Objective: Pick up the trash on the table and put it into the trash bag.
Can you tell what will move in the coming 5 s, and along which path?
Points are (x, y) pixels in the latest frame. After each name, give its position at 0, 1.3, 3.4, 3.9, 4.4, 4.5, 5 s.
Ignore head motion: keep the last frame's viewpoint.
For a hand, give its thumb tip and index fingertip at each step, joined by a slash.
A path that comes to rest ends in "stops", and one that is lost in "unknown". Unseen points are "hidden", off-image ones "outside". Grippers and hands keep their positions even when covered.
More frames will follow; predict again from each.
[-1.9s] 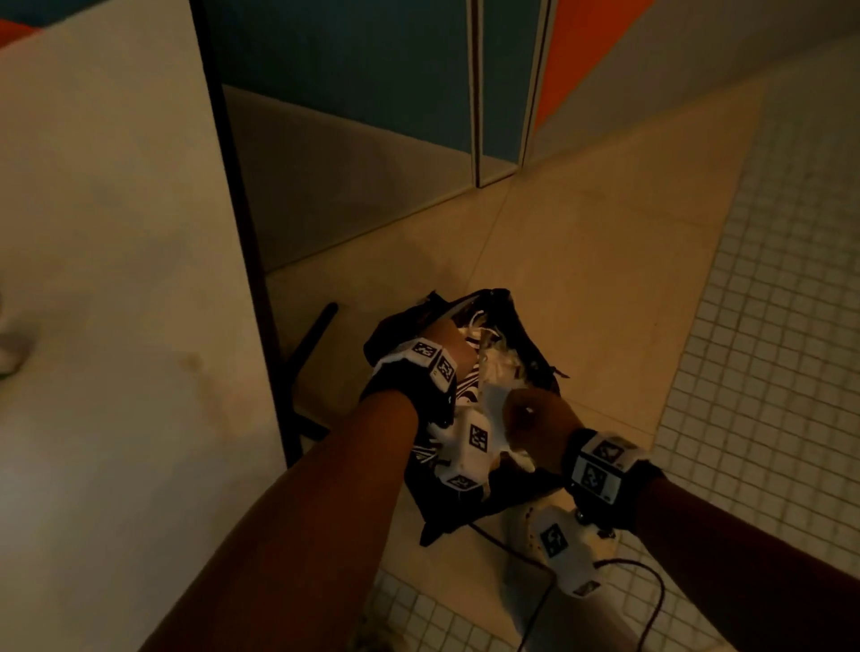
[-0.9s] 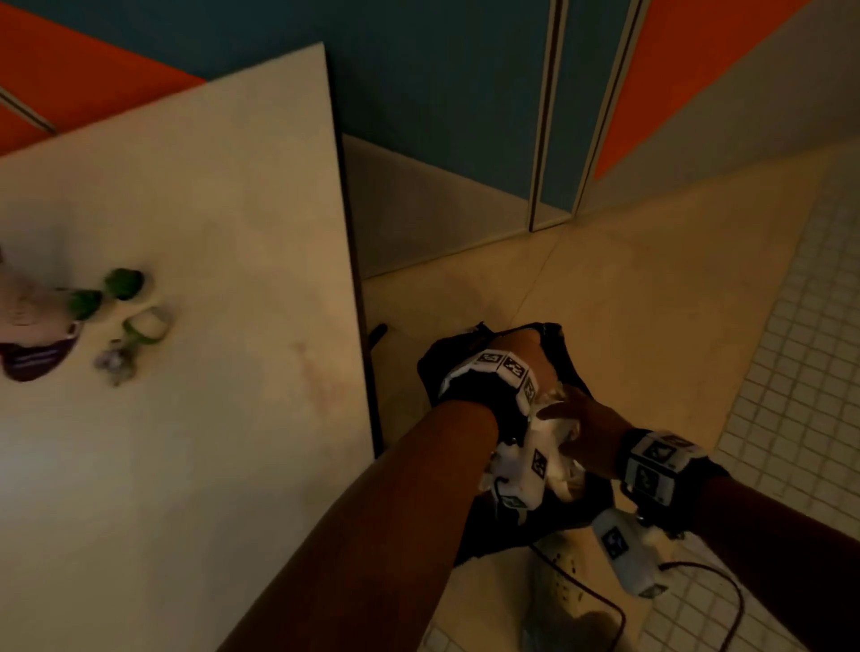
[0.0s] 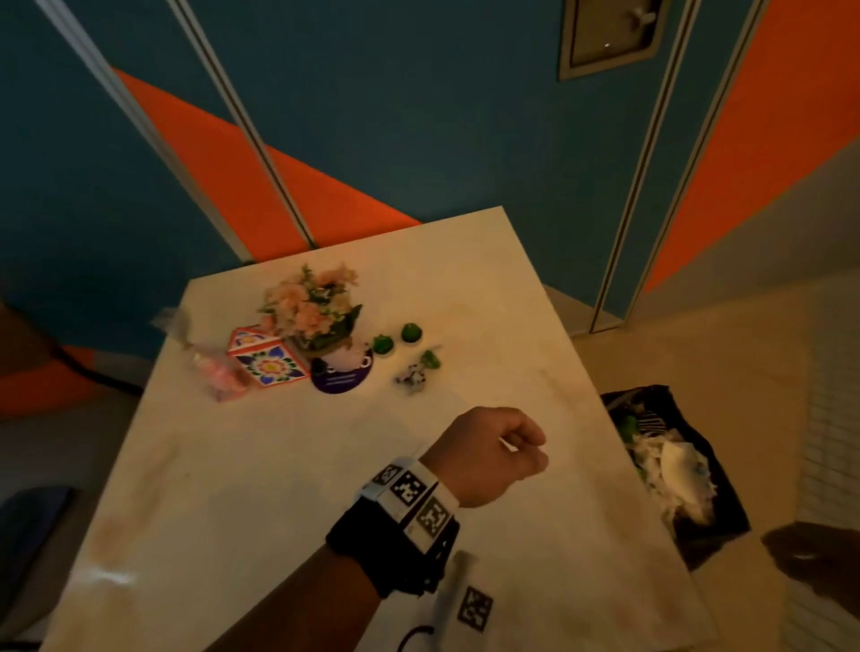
pink figurine in cellophane wrap: (219, 372) (219, 372) hidden hidden (192, 349) stops

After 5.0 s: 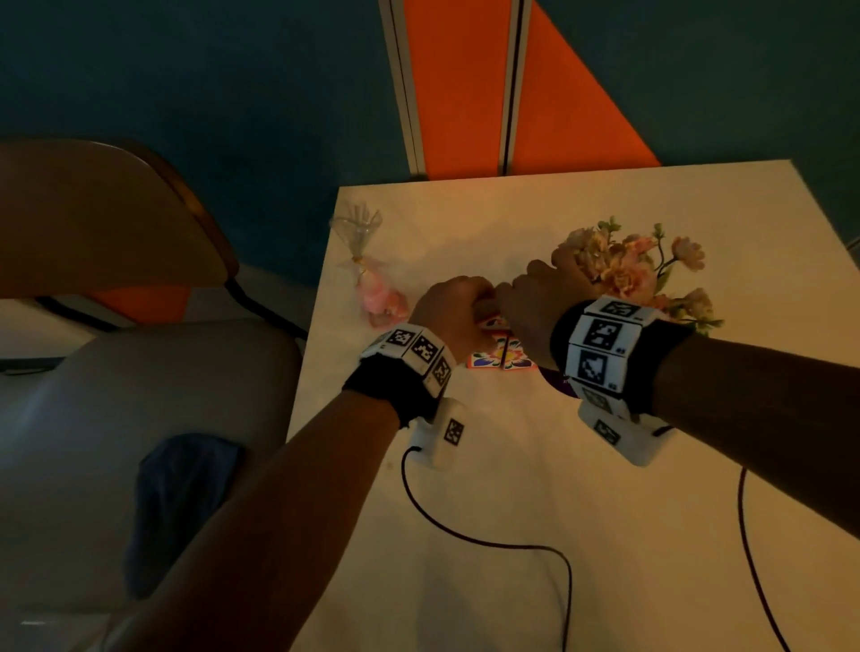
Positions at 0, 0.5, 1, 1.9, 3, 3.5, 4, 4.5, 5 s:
colorful house-shaped box: (500, 341) (450, 294) (449, 286) stops
pot of pink flowers: (629, 276) (629, 276) (629, 276) (629, 276) (625, 300) (609, 295) (537, 253) (527, 245) (527, 238)
left hand: (492, 341)/(493, 300) (439, 296)/(437, 253) (434, 286)/(434, 245) (434, 290)/(432, 242) (595, 375)/(569, 338) (599, 363)/(573, 341) (532, 311)/(502, 299) (530, 305)/(498, 291) (541, 312)/(539, 310)
right hand: (516, 324)/(511, 307) (467, 278)/(458, 256) (462, 269)/(462, 251) (454, 269)/(446, 233) (635, 360)/(636, 326) (605, 354)/(618, 295) (544, 309)/(561, 266) (535, 303)/(552, 258) (602, 309)/(600, 272)

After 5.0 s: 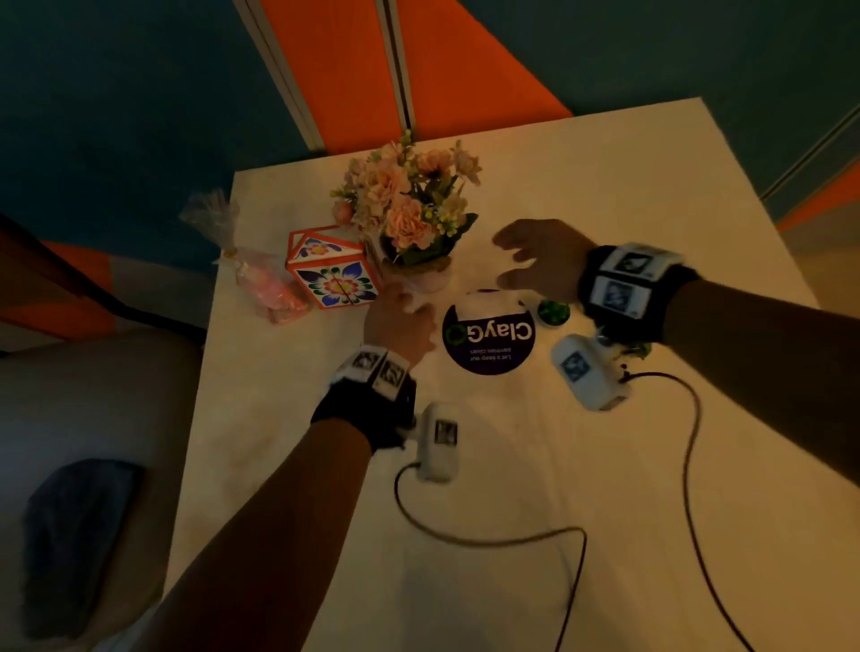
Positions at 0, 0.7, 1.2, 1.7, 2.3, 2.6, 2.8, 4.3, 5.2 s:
small green potted succulent: (457, 332) (562, 310) (550, 300) hidden hidden hidden hidden (482, 264) (482, 264)
small green potted succulent: (554, 312) (554, 312) (569, 300) (554, 280) (505, 259) (513, 260) stops
zebra figurine on green base: (636, 351) (636, 351) (636, 351) (636, 351) (636, 351) (636, 351) (636, 351) (567, 257) (556, 244)
left hand: (432, 290)/(436, 287) (563, 319)/(562, 278) (550, 299)/(552, 280) (492, 271)/(495, 251) (497, 257)/(494, 255) (499, 264)/(497, 248) (506, 280)/(516, 238) (556, 301)/(555, 270) (559, 305)/(533, 261)
right hand: (494, 280)/(495, 240) (607, 311)/(598, 261) (589, 308)/(576, 279) (566, 279)/(565, 268) (503, 254)/(510, 258) (521, 270)/(512, 235) (599, 279)/(575, 261) (567, 277)/(566, 263) (552, 266)/(563, 240)

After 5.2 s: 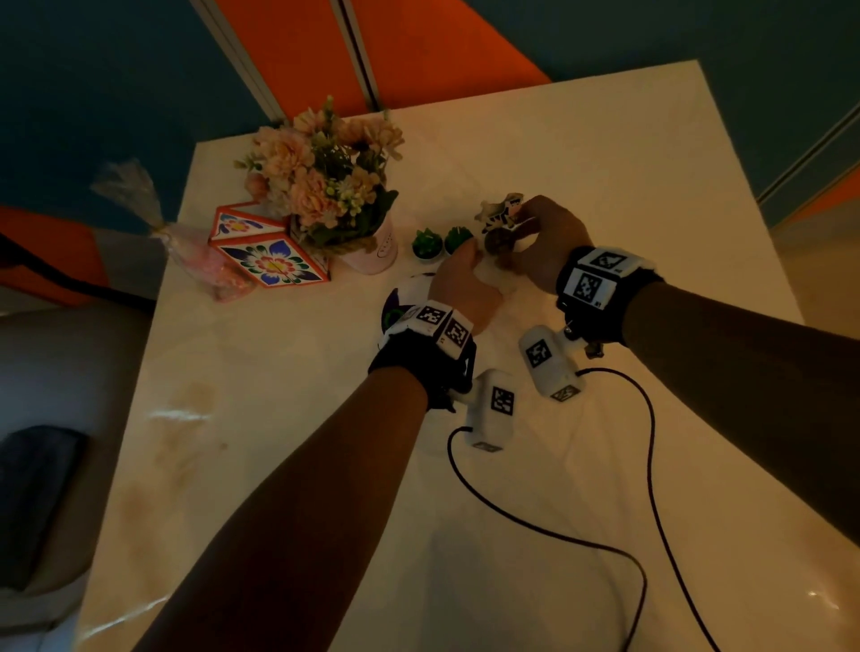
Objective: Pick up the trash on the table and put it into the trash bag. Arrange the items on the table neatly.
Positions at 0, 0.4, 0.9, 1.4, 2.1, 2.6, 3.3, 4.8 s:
left hand: (501, 293)/(481, 244) (397, 365)/(399, 348) unknown
right hand: (496, 250)/(512, 222) (582, 337)/(581, 310) unknown

